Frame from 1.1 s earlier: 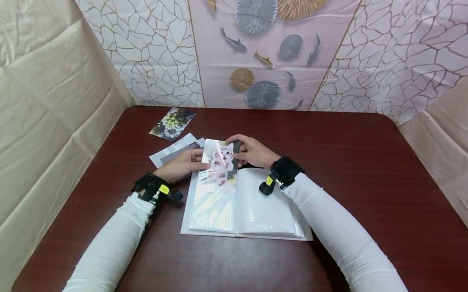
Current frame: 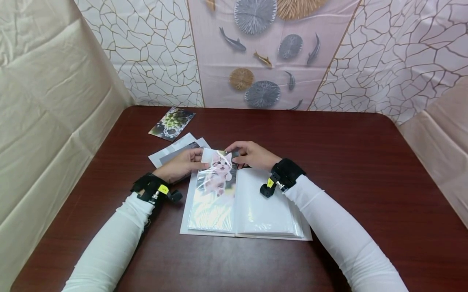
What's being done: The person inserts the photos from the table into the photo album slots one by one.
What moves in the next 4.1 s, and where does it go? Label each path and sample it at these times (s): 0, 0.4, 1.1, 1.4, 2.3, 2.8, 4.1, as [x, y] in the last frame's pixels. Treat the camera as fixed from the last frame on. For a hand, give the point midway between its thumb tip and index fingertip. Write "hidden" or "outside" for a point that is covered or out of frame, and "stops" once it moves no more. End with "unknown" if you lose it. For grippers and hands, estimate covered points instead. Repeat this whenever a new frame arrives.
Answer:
pink kitten photo: [216, 175] [216, 178] [215, 184] [214, 187] [214, 194] [213, 196] [214, 200]
left hand: [216, 161] [217, 157] [217, 161] [216, 162] [216, 165] [217, 165] [184, 153]
right hand: [234, 156] [234, 158] [234, 162] [233, 163] [232, 166] [233, 167] [259, 174]

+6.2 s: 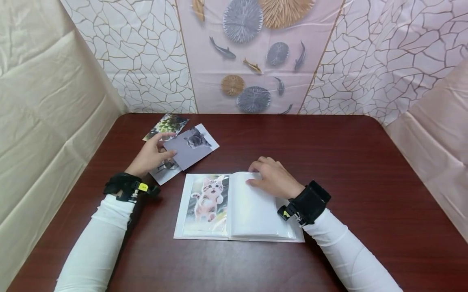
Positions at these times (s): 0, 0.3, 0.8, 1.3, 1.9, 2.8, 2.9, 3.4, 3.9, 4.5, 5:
gray cat photo: [190, 147] [195, 150] [198, 145] [208, 145] [212, 150] [225, 151] [227, 149] [226, 148] [227, 151] [233, 146] [238, 143]
left hand: [182, 144] [184, 146] [188, 145] [198, 145] [204, 149] [218, 144] [218, 142] [218, 141] [218, 143] [224, 143] [229, 141]
right hand: [253, 177] [253, 177] [252, 177] [254, 174] [255, 173] [262, 171] [260, 172] [256, 174] [259, 176] [260, 174] [261, 172]

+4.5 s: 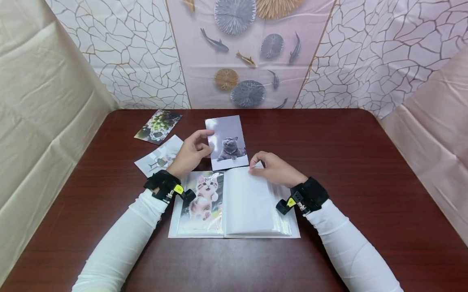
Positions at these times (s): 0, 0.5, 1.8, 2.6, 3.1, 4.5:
gray cat photo: [227, 143] [232, 140] [240, 141] [242, 142] [244, 143] [242, 151]
left hand: [218, 140] [223, 137] [230, 139] stops
right hand: [255, 170] [256, 169] [257, 159] [258, 156] [261, 154] [256, 157]

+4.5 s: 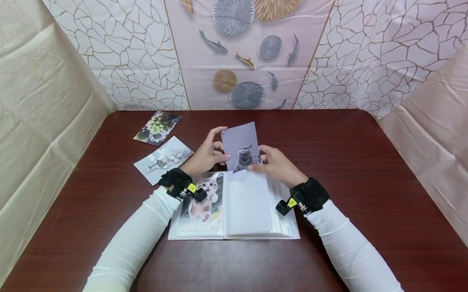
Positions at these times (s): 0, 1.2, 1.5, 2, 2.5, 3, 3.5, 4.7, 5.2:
gray cat photo: [241, 152] [242, 159] [243, 162] [244, 166] [245, 174] [247, 180] [248, 187] [249, 199] [243, 198]
left hand: [233, 141] [235, 144] [234, 145] [236, 148] [239, 156] [239, 160] [241, 162] [243, 170] [242, 162]

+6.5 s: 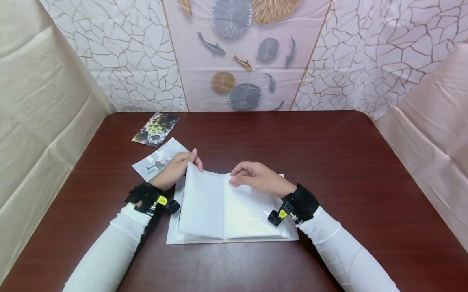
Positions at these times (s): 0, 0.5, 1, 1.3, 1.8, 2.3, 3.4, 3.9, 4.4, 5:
white still-life photo: [162, 161] [162, 161] [162, 161] [162, 162] [170, 154] [185, 166] [220, 199] [222, 174] [224, 171] [218, 143]
left hand: [205, 161] [192, 161] [154, 157] [154, 163] [157, 149] [180, 146] [218, 167] [212, 157] [203, 163] [202, 172]
right hand: [236, 179] [237, 179] [236, 179] [236, 179] [236, 177] [238, 168] [235, 182] [241, 168] [246, 165] [240, 139]

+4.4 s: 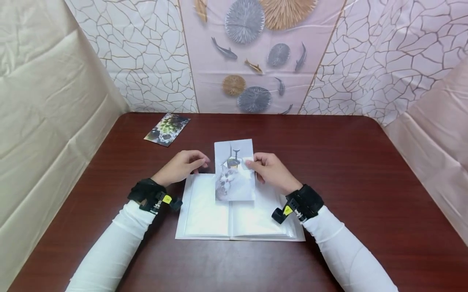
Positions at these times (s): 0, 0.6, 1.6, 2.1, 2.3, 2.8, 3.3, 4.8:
white still-life photo: [235, 170] [230, 142] [228, 144] stops
left hand: [213, 163] [211, 171] [206, 172] [208, 175] [208, 176] [210, 172] [209, 173] [206, 178]
right hand: [254, 166] [249, 140] [245, 142] stops

